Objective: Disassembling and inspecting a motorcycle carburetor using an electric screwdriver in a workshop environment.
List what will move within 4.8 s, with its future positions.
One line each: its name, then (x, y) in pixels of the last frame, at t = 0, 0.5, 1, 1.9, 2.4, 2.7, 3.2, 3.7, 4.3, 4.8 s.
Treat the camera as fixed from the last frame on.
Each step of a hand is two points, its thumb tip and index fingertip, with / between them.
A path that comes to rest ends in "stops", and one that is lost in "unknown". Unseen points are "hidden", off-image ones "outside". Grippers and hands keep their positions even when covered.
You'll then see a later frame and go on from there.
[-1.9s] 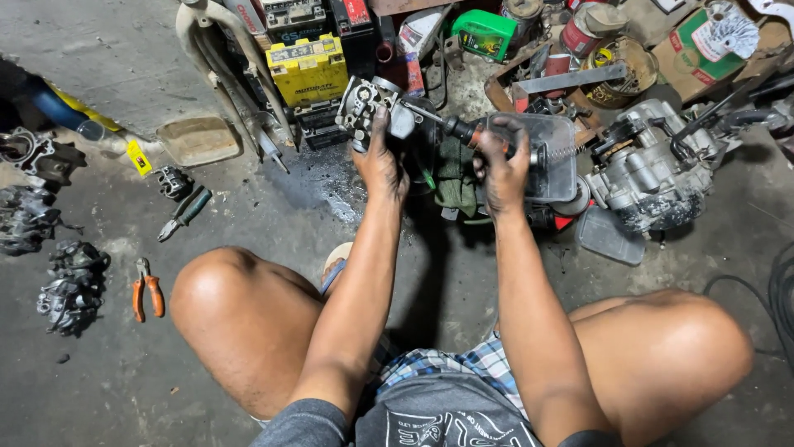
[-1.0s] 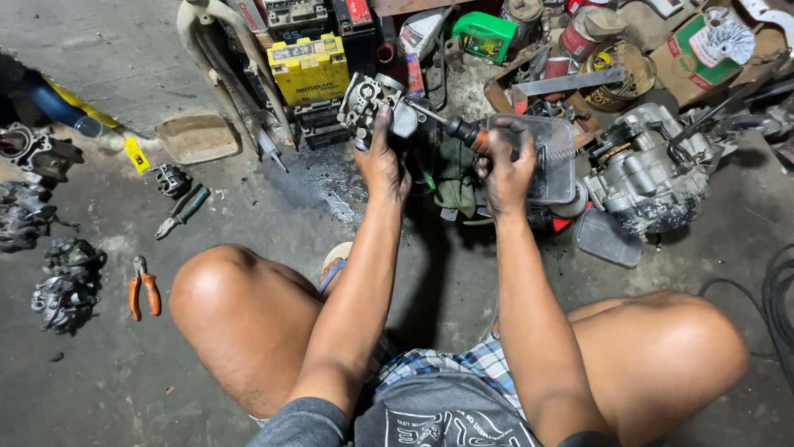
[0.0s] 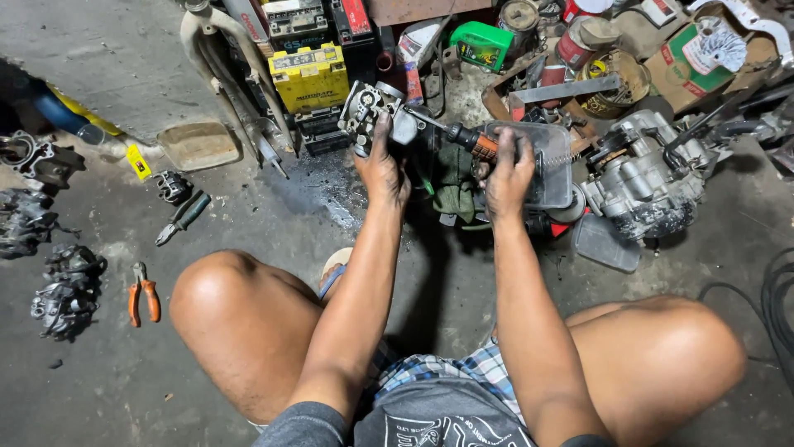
silver metal carburetor: (373, 117) (375, 114) (375, 115) (372, 112) (372, 112) (373, 113) (377, 115) (388, 114) (408, 125) (409, 124)
orange and black screwdriver: (470, 140) (469, 139) (470, 139) (467, 138) (471, 136) (471, 138) (477, 139) (499, 157) (477, 144) (477, 142)
left hand: (388, 125)/(379, 126) (386, 133)/(376, 131) (387, 132)/(378, 132) (384, 134)/(377, 134) (383, 132)/(377, 131) (384, 135)/(376, 133) (389, 131)/(383, 129) (397, 123)/(380, 125) (426, 132)/(392, 122) (429, 133)/(395, 127)
right hand: (508, 132)/(500, 130) (487, 132)/(493, 124) (501, 130)/(502, 125) (482, 138)/(498, 120) (484, 140)/(504, 122) (496, 135)/(504, 123) (501, 128)/(508, 132) (513, 118)/(512, 129) (456, 134)/(460, 130) (456, 142)/(457, 139)

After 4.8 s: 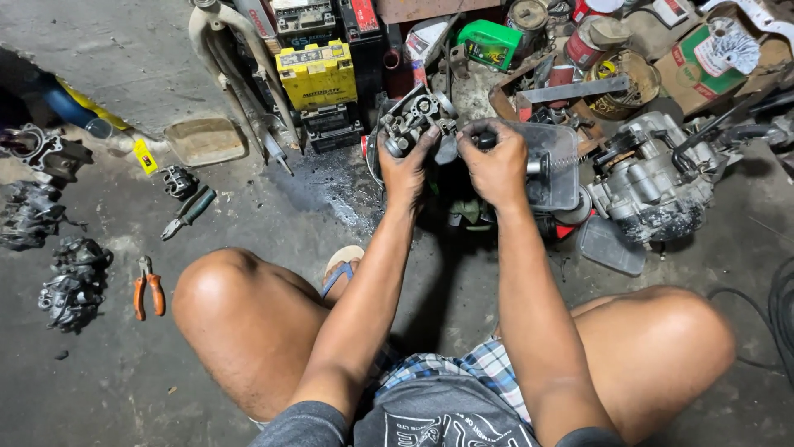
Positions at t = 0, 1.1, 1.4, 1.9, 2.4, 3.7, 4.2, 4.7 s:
orange and black screwdriver: (484, 140) (558, 157) (545, 182) (541, 185) (548, 162) (539, 165) stops
left hand: (435, 131)/(402, 125) (414, 124)/(396, 132) (413, 117)/(391, 124) (410, 116)/(383, 125) (410, 113)/(385, 123) (405, 117)/(398, 120) (380, 124)/(398, 123) (387, 122)/(401, 119)
right hand: (463, 141)/(463, 138) (545, 151)/(541, 141) (541, 149)/(539, 140) (538, 152)/(534, 142) (532, 156)/(533, 154) (517, 169)/(519, 161) stops

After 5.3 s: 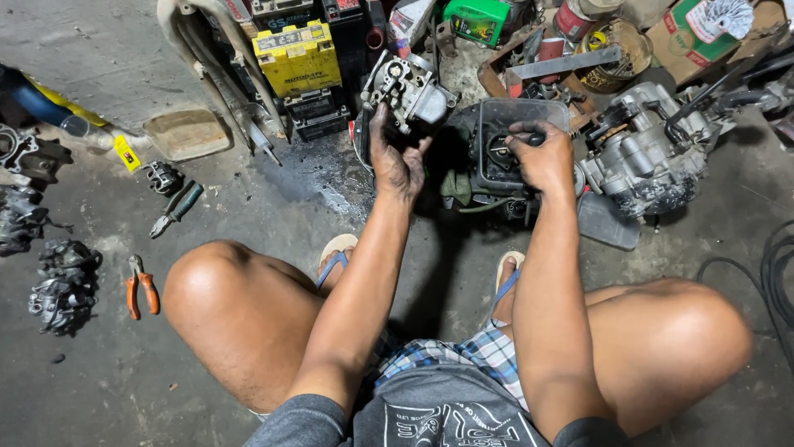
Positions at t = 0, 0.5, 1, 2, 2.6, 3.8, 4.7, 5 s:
silver metal carburetor: (407, 93) (437, 106) (440, 105) (439, 106) (461, 101) (424, 112) stops
orange and black screwdriver: (532, 139) (531, 138) (530, 138) (539, 133) (509, 131) (543, 128) (523, 113) (522, 113)
left hand: (379, 103)/(385, 102) (418, 104)/(416, 116) (419, 104)/(416, 116) (416, 105)/(416, 114) (433, 101)/(436, 111) (408, 104)/(397, 115) (412, 103)/(403, 115) (412, 104)/(396, 116)
right hand: (511, 142)/(516, 130) (510, 144)/(515, 133) (511, 146)/(516, 134) (521, 126)/(524, 119) (466, 134)/(492, 92) (619, 94)/(578, 114) (588, 92)/(561, 108) (584, 96)/(555, 111)

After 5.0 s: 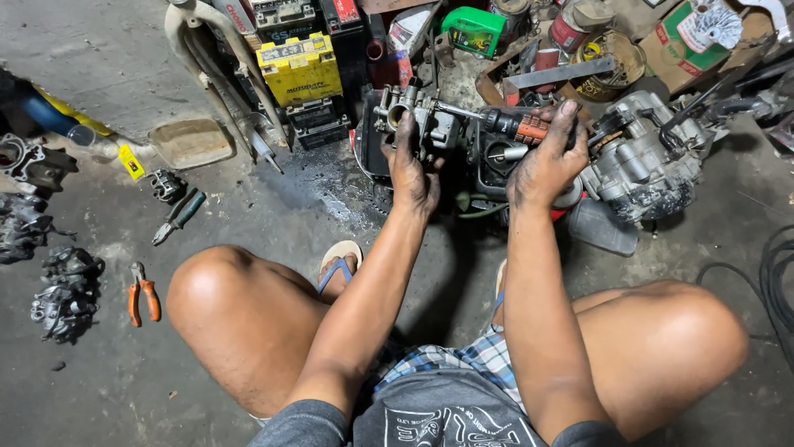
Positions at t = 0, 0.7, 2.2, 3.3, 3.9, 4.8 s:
silver metal carburetor: (417, 119) (401, 116) stops
orange and black screwdriver: (514, 124) (501, 121) (497, 129) stops
left hand: (406, 115)/(391, 127) (397, 114)/(375, 127) (395, 122)/(372, 133) (398, 120)/(375, 132) (397, 115)/(373, 129) (393, 113)/(370, 125)
right hand: (573, 107)/(545, 121) (526, 105)/(528, 111) (525, 116)/(515, 121) (515, 117)/(529, 112) (533, 112)/(529, 107) (489, 149)/(510, 123)

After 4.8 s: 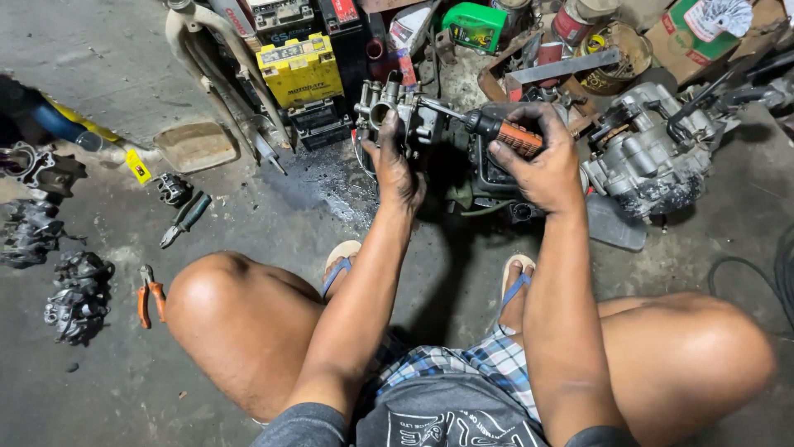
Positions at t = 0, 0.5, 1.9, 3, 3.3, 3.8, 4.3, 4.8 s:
right hand: (487, 147)/(507, 121) (498, 141)/(509, 121) (509, 123)/(536, 100) (511, 122)/(530, 106) (510, 124)/(528, 108) (509, 123)/(531, 105) (523, 113)/(528, 113) (522, 118)/(524, 117)

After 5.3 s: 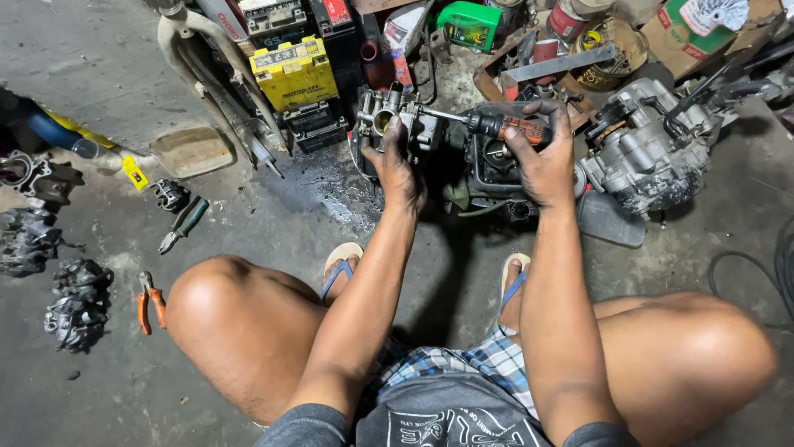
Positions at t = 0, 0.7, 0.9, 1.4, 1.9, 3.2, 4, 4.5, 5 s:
right hand: (504, 130)/(524, 114) (506, 128)/(527, 108) (511, 121)/(526, 110) (498, 138)/(514, 118) (515, 130)/(546, 102) (503, 135)/(540, 102) (533, 113)/(530, 108) (529, 117)/(529, 110) (522, 125)/(529, 115)

